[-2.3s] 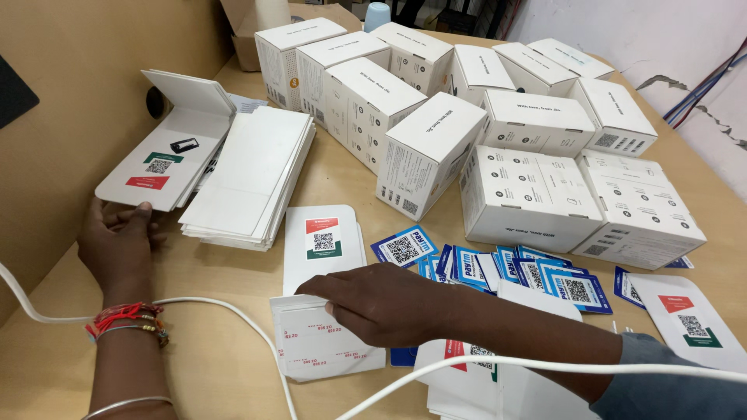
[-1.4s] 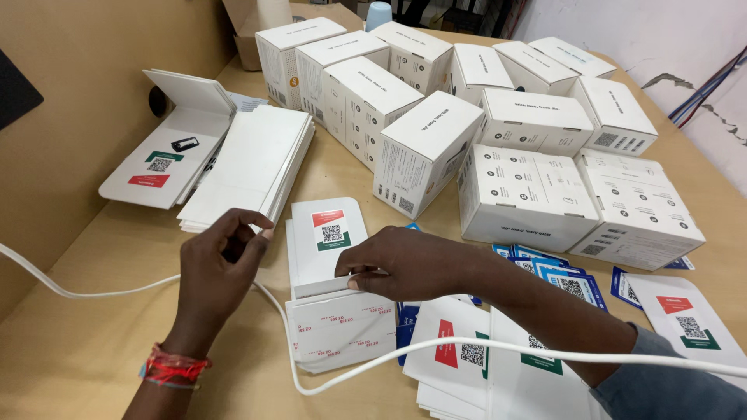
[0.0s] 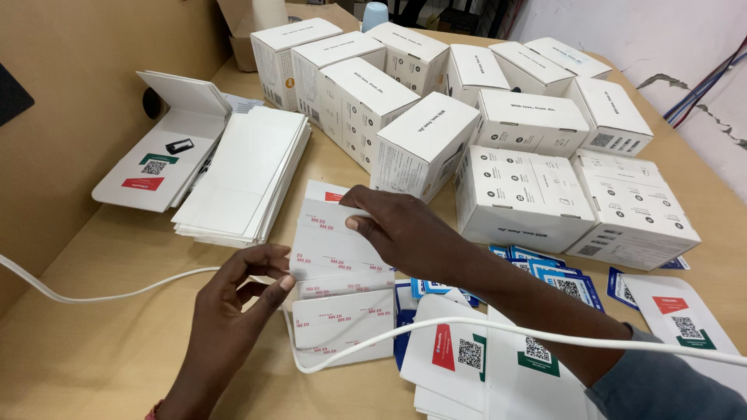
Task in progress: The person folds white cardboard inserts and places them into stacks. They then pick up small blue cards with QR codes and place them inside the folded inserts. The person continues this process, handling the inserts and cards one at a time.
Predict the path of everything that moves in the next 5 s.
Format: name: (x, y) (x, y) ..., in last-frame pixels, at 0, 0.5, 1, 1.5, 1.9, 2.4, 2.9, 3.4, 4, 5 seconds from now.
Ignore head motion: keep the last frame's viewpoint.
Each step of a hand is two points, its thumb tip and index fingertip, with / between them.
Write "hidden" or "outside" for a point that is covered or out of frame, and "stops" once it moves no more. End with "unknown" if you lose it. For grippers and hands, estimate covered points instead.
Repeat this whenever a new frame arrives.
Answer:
white folded QR stand: (338, 239) (340, 251) (344, 200) (340, 183) (342, 189) (317, 195) (152, 175) (279, 231) (254, 167) (138, 156)
white folded QR stand: (342, 321) (342, 321) (342, 321) (342, 321) (342, 321) (342, 321) (342, 321) (342, 321) (342, 321) (320, 287)
left hand: (291, 280)/(285, 252) (294, 282)/(293, 291) (313, 296)/(272, 219) (324, 295)/(256, 211) (325, 293)/(296, 219) (318, 286)/(309, 240) (155, 226)/(173, 230) (238, 239)/(269, 266) (210, 237)/(216, 210) (116, 226)/(81, 225)
right hand: (350, 223)/(349, 214) (335, 282)/(344, 276) (380, 156)/(371, 155) (409, 153)/(387, 148) (403, 153)/(391, 139) (379, 169)/(374, 127) (358, 176)/(362, 127) (316, 240)/(311, 248) (323, 237)/(316, 226) (316, 310)/(304, 286)

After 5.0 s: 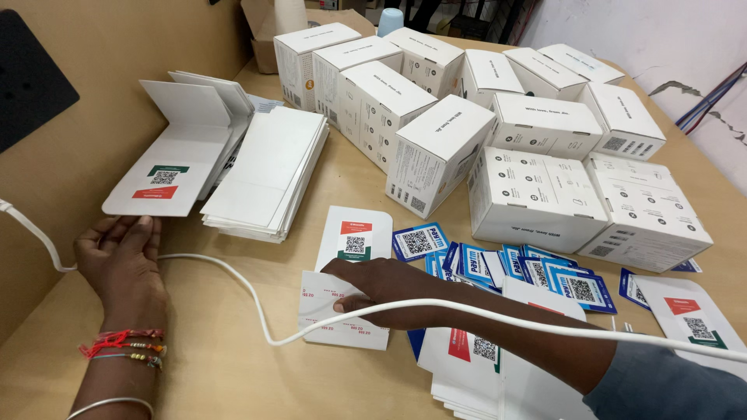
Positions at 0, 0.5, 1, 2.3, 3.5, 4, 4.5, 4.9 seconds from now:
white folded QR stand: (348, 280) (350, 279) (349, 259) (431, 210) (493, 254) (468, 310) (403, 299) (197, 155)
white folded QR stand: (546, 373) (546, 373) (546, 373) (552, 365) (499, 239) (481, 288) (409, 279) (186, 144)
left hand: (144, 221)/(111, 219) (149, 211)/(139, 207) (258, 209)/(268, 200) (380, 215)/(395, 235) (429, 251)/(440, 244) (361, 225)/(352, 228) (322, 228)/(329, 243) (159, 182)/(163, 168)
right hand: (336, 306)/(324, 283) (336, 298)/(323, 281) (347, 235)/(356, 238) (527, 398)/(546, 379) (491, 178)/(474, 193) (545, 152)/(558, 212) (481, 211)/(500, 220) (442, 206)/(438, 197)

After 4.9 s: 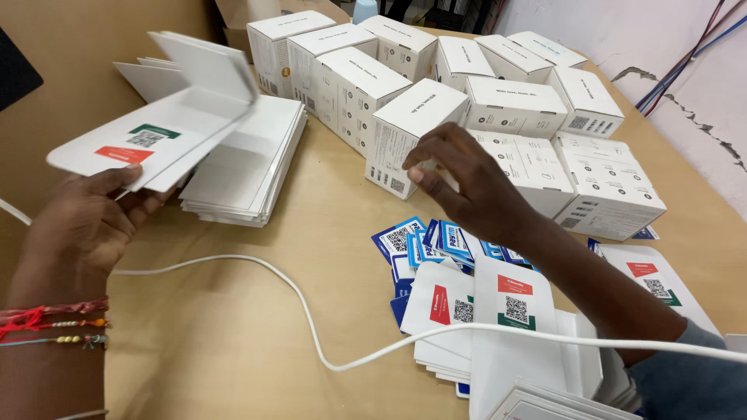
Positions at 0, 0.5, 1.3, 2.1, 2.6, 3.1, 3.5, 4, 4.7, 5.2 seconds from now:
white folded QR stand: (169, 138) (151, 158) (158, 146) hidden hidden hidden hidden hidden hidden hidden
white folded QR stand: (158, 128) (133, 156) (147, 142) (153, 139) stops
white folded QR stand: (657, 292) (657, 292) (657, 292) (657, 292) (657, 292) (684, 324) (629, 249) (362, 183) (363, 265) (380, 264)
stack of white folded QR stands: (525, 362) (525, 362) (525, 362) (534, 346) (490, 312) (410, 294) (374, 271) (374, 293) stops
left hand: (131, 167)/(135, 153) (132, 204)/(104, 195) (123, 199)/(88, 196) outside/(629, 370) (486, 385)/(485, 317) (432, 361)/(400, 316) (423, 318)/(418, 249) (365, 323)/(356, 311) (429, 274)/(420, 269) (410, 276)/(396, 282)
right hand: (414, 176)/(411, 169) (379, 267)/(385, 262) (429, 275)/(423, 269) (561, 292)/(561, 256) (564, 283)/(542, 250) (746, 387)/(709, 352) (722, 306)/(707, 290) (411, 228)/(401, 214) (442, 246)/(431, 227) (440, 249)/(423, 220)

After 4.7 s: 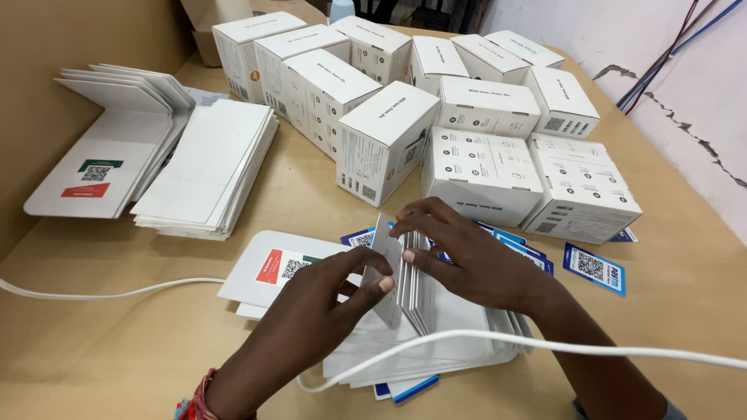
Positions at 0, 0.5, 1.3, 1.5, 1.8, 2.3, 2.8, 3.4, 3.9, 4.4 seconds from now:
white folded QR stand: (315, 280) (335, 278) (308, 278) (323, 275) (340, 228) (344, 205) (369, 217) (120, 143) (91, 163) (86, 153)
left hand: (391, 284)/(385, 278) (373, 287)/(362, 293) (357, 270)/(340, 209) (368, 272)/(352, 217) (261, 194)/(177, 129) (267, 208)/(261, 188) (296, 221)/(296, 203) (50, 177)/(71, 167) (94, 209)/(93, 207) (91, 221)/(65, 210)
right hand: (405, 255)/(397, 235) (404, 258)/(389, 227) (348, 353)/(372, 200) (370, 328)/(386, 186) (388, 310)/(425, 166) (415, 260)/(462, 121) (458, 192)/(462, 146) (347, 315)/(349, 267) (319, 290)/(329, 254) (317, 293)/(323, 262)

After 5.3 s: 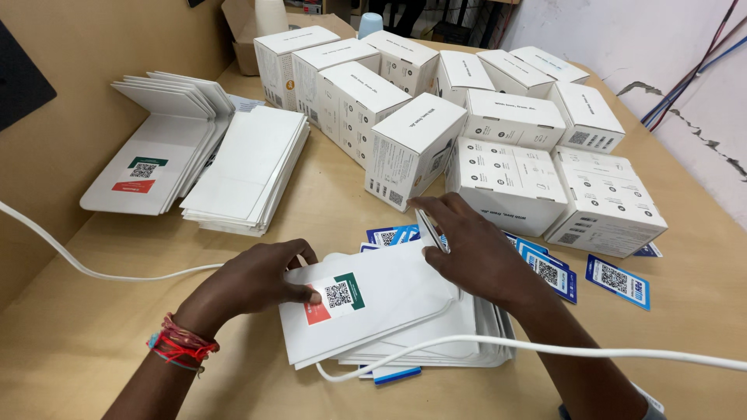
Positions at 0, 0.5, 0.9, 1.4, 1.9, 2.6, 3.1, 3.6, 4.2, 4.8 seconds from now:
white folded QR stand: (368, 292) (363, 277) (357, 284) (348, 289) (349, 293) (389, 174) (418, 211) (416, 213) (389, 219) (144, 132)
left hand: (320, 301)/(309, 269) (313, 275)/(300, 255) (305, 289)/(290, 272) (296, 295)/(287, 275) (304, 297)/(286, 266) (326, 232)/(329, 207) (352, 250)/(363, 218) (313, 218)/(362, 232) (319, 276)/(331, 230) (102, 174)/(104, 162)
right hand: (427, 256)/(415, 199) (410, 247)/(420, 193) (407, 271)/(419, 207) (401, 273)/(400, 218) (414, 236)/(413, 208) (511, 175)/(527, 132) (506, 221)/(517, 169) (497, 206)/(503, 180) (458, 199)/(485, 151) (415, 272)/(422, 213)

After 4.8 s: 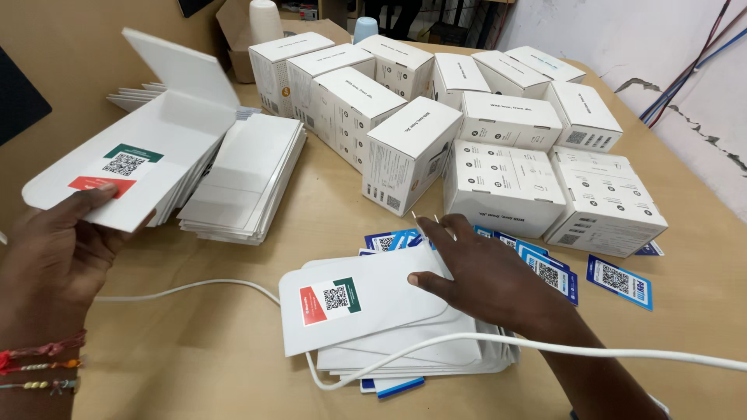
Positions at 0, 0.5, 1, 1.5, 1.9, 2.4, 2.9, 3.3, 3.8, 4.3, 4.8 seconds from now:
white folded QR stand: (140, 146) (142, 177) (134, 170) (146, 166) (144, 169) (144, 169) (144, 169) (144, 169) (144, 169) (144, 169) hidden
white folded QR stand: (364, 297) (364, 297) (364, 297) (356, 306) (344, 322) (365, 309) (353, 248) (351, 237) (355, 238) (345, 227) (171, 151)
left hand: (100, 188)/(102, 176) (118, 203)/(117, 204) (136, 227)/(121, 219) (146, 227)/(146, 222) (244, 266)/(236, 277) (296, 321)/(278, 312) (289, 252)/(283, 219) (288, 256)/(269, 244) (290, 273)/(288, 252) (279, 258)/(274, 251) (134, 204)/(140, 198)
right hand: (415, 279)/(421, 219) (413, 278)/(424, 216) (415, 276)/(424, 215) (417, 286)/(415, 229) (410, 275)/(418, 232) (432, 252)/(425, 236) (441, 220)/(434, 174) (427, 248)/(437, 175) (418, 250)/(417, 200) (417, 247)/(416, 190) (423, 264)/(426, 230)

